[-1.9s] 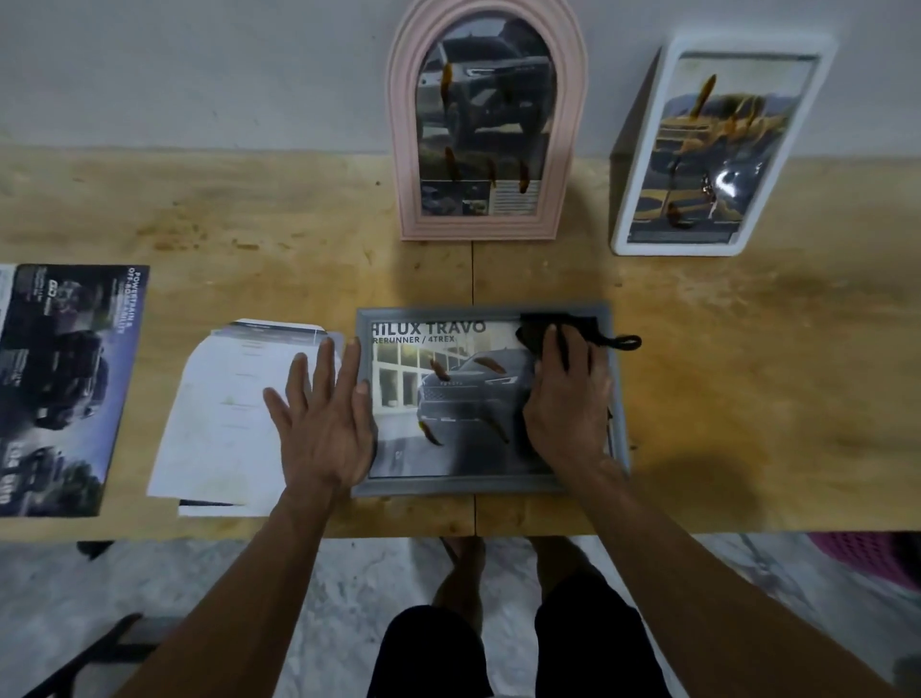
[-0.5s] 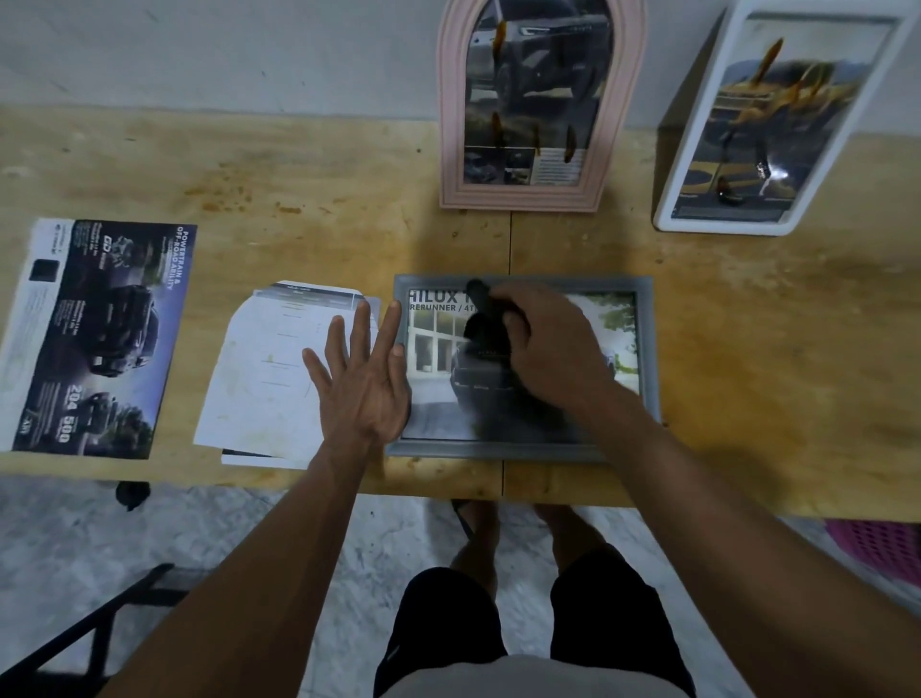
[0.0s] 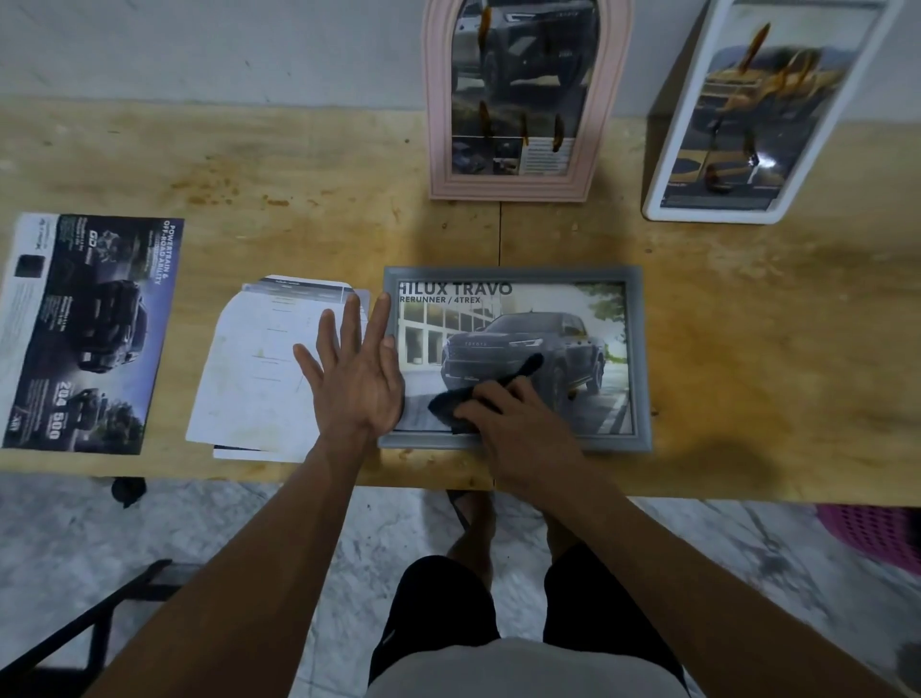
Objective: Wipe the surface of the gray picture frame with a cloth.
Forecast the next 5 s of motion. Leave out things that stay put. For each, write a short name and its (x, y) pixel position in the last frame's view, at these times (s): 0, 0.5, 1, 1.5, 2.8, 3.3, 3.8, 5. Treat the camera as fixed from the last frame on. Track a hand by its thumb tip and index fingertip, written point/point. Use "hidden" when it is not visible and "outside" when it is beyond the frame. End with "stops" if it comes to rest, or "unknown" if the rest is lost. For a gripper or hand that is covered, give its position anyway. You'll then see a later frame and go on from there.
black cloth: (463, 404) (513, 303) (563, 325) (564, 392) (414, 298) (595, 317) (409, 364) (588, 340)
right hand: (488, 435)/(465, 414) (532, 332)/(515, 299) (593, 338)/(569, 314) (597, 431)/(569, 402) (387, 343)/(405, 311) (584, 366)/(597, 322) (403, 402)/(407, 375) (595, 349)/(600, 356)

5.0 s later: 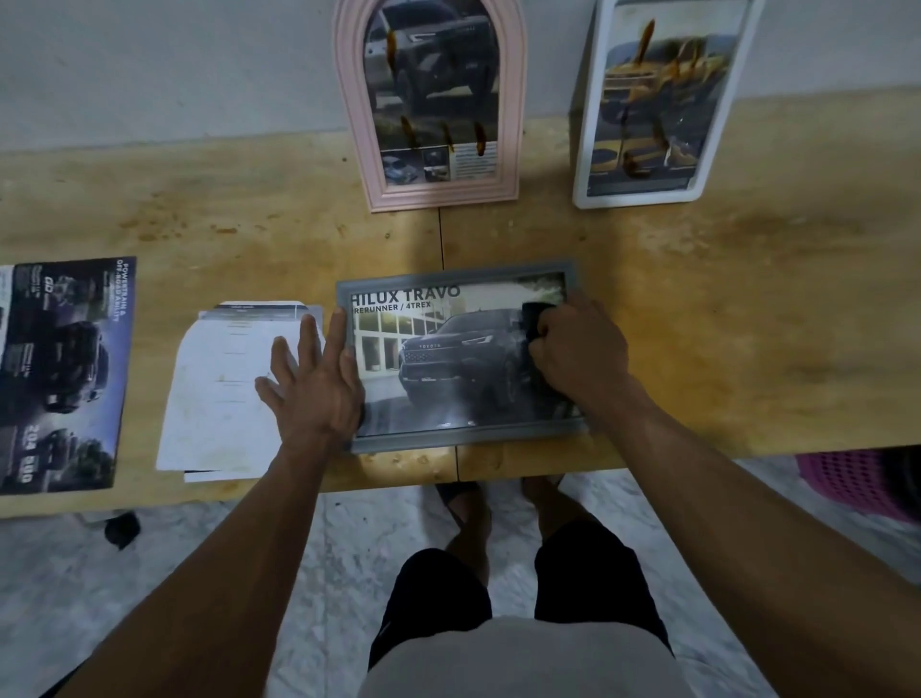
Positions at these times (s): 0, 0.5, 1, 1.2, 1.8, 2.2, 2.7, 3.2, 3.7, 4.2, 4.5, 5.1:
black cloth: (535, 328) (632, 326) (636, 332) (653, 360) stops
gray picture frame: (463, 357) (463, 357) (464, 358) (463, 358) (464, 360) (467, 377) (428, 501) (296, 439) (140, 172) (158, 127) stops
left hand: (345, 348)/(335, 312) (352, 355)/(335, 320) (354, 384)/(336, 348) (352, 380)/(340, 373) (353, 375)/(343, 380) (326, 371)/(341, 401) (234, 492)/(269, 529) (86, 470)/(117, 502) outside (28, 145)/(32, 139) (35, 144)/(33, 134) (25, 129)/(33, 135)
right hand: (537, 336)/(543, 342) (653, 344)/(646, 327) (649, 368)/(641, 333) (595, 368)/(588, 348) (585, 349)/(585, 347) (614, 352)/(607, 354) (595, 463)/(574, 494) (459, 393)/(456, 364) (296, 177)/(295, 144) (278, 122)/(297, 112) (276, 114)/(294, 107) (253, 115)/(303, 85)

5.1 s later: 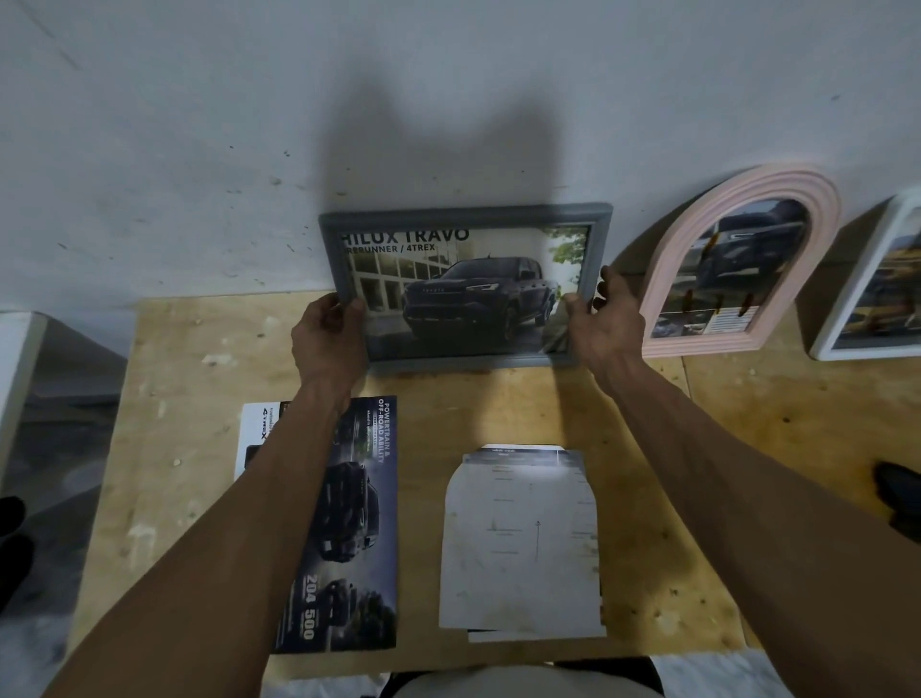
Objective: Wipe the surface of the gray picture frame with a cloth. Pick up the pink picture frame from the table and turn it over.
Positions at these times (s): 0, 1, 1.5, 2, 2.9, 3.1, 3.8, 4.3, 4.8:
pink arched picture frame: (737, 265) (725, 269) (705, 278) (771, 424) (850, 614) (794, 570) (724, 516) (728, 516) (721, 513)
brown arched backing board: hidden hidden hidden hidden outside (838, 592) (744, 521) (748, 523) (741, 519)
arch-shaped printed car brochure: (734, 268) (724, 270) (703, 280) (769, 422) hidden hidden hidden hidden hidden
left hand: (355, 299)/(342, 296) (648, 318)/(627, 307) (681, 292)/(662, 278) (726, 468)/(723, 458) (747, 668)/(749, 674) (710, 631)/(712, 625) (689, 555)/(652, 544) (699, 559)/(652, 529) (711, 540)/(636, 527)
right hand: (571, 293)/(607, 263) (819, 317)/(835, 281) (818, 292)/(802, 269) outside/(920, 420) outside outside (834, 542)/(832, 537) (824, 542)/(827, 502) (826, 547)/(816, 499)

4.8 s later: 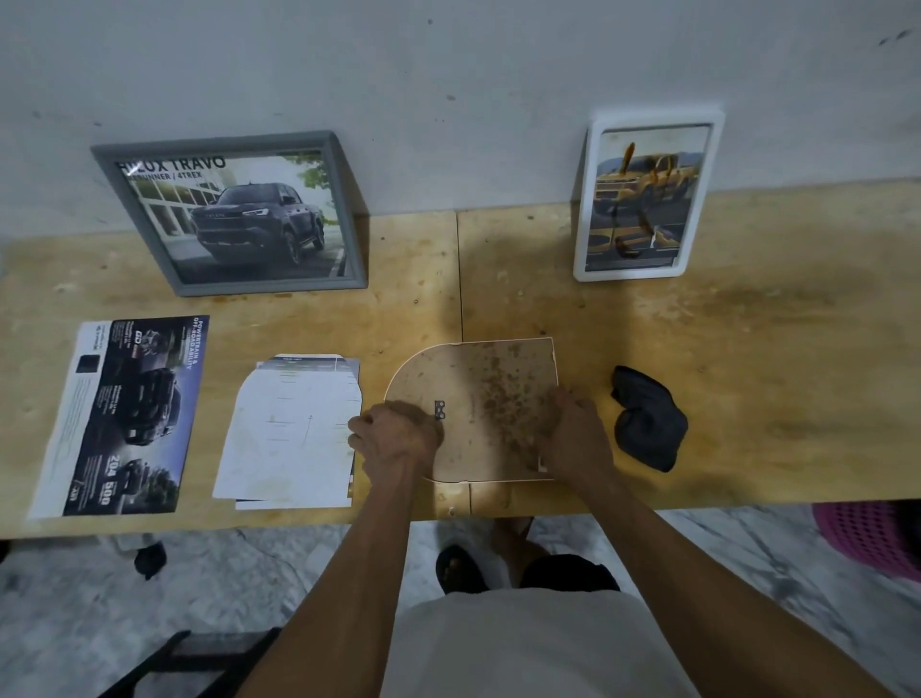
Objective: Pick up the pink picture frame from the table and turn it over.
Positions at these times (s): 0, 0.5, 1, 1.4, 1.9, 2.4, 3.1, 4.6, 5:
brown arched backing board: (473, 410) (471, 409) (452, 410) (450, 410) (444, 412) (445, 411) (431, 413) (462, 337) (458, 273)
left hand: (438, 424)/(385, 418) (443, 404)/(400, 415) (416, 409)/(389, 418) (404, 414)/(365, 406) (390, 418)/(367, 403) (386, 419)/(365, 400) (368, 413)/(351, 396) (414, 370)/(376, 336) (413, 291)/(386, 285)
right hand: (542, 433)/(548, 396) (537, 433)/(549, 388) (535, 429)/(552, 382) (545, 427)/(538, 386) (540, 418)/(546, 391) (542, 419)/(554, 386) (553, 428)/(538, 386) (531, 350)/(551, 321) (532, 286)/(537, 281)

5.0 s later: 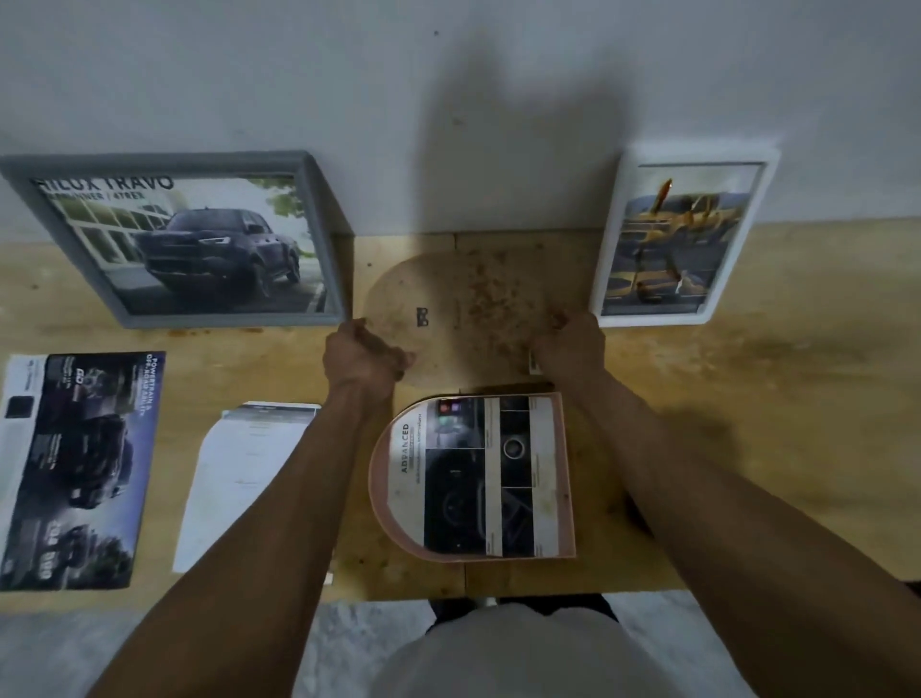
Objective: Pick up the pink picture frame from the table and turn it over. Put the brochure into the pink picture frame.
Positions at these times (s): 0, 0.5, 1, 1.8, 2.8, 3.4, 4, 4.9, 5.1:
arch-shaped printed car brochure: (475, 476) (475, 476) (476, 464) (474, 456) (365, 528) (305, 565) (99, 493) (76, 483) (61, 485)
left hand: (405, 340)/(373, 327) (404, 349)/(391, 347) (394, 452)/(379, 438) (424, 502)/(398, 471) (311, 648)/(290, 625) (245, 667)/(217, 650) outside (10, 498)/outside (103, 505)/(105, 493)
right hand: (542, 338)/(547, 329) (524, 340)/(535, 322) (529, 446)/(548, 412) (527, 476)/(549, 458) (396, 597)/(406, 557) (364, 573)/(361, 556) (133, 517)/(128, 517) (151, 505)/(146, 502) (247, 520)/(278, 492)

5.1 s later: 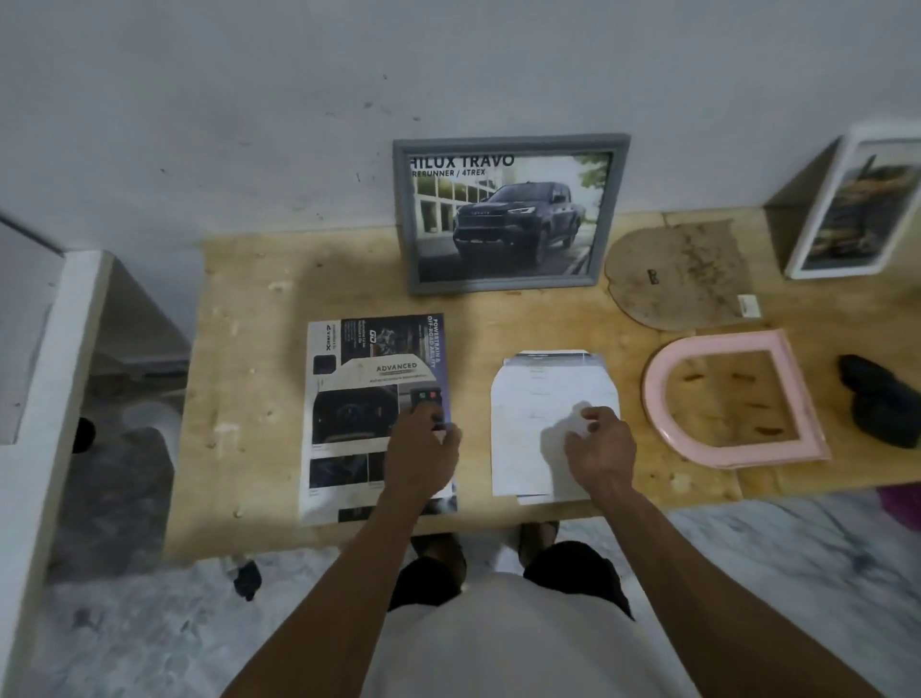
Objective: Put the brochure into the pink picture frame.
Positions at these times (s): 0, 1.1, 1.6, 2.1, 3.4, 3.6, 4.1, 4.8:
white arch-shaped sheet: (554, 425) (562, 419) (615, 498) (751, 446) (738, 400) stops
left hand: (454, 430)/(443, 424) (542, 444)/(532, 438) (630, 551)/(585, 516) (687, 464)/(669, 453) (718, 438)/(680, 395) (712, 444)/(677, 395) (720, 391)/(665, 375) (666, 284)/(627, 292)
right hand: (570, 439)/(582, 418) (616, 419)/(635, 403) (677, 517)/(684, 480) (820, 455)/(819, 424) (797, 429)/(792, 384) (786, 438)/(780, 395) (787, 380)/(790, 356) (750, 290)/(753, 265)

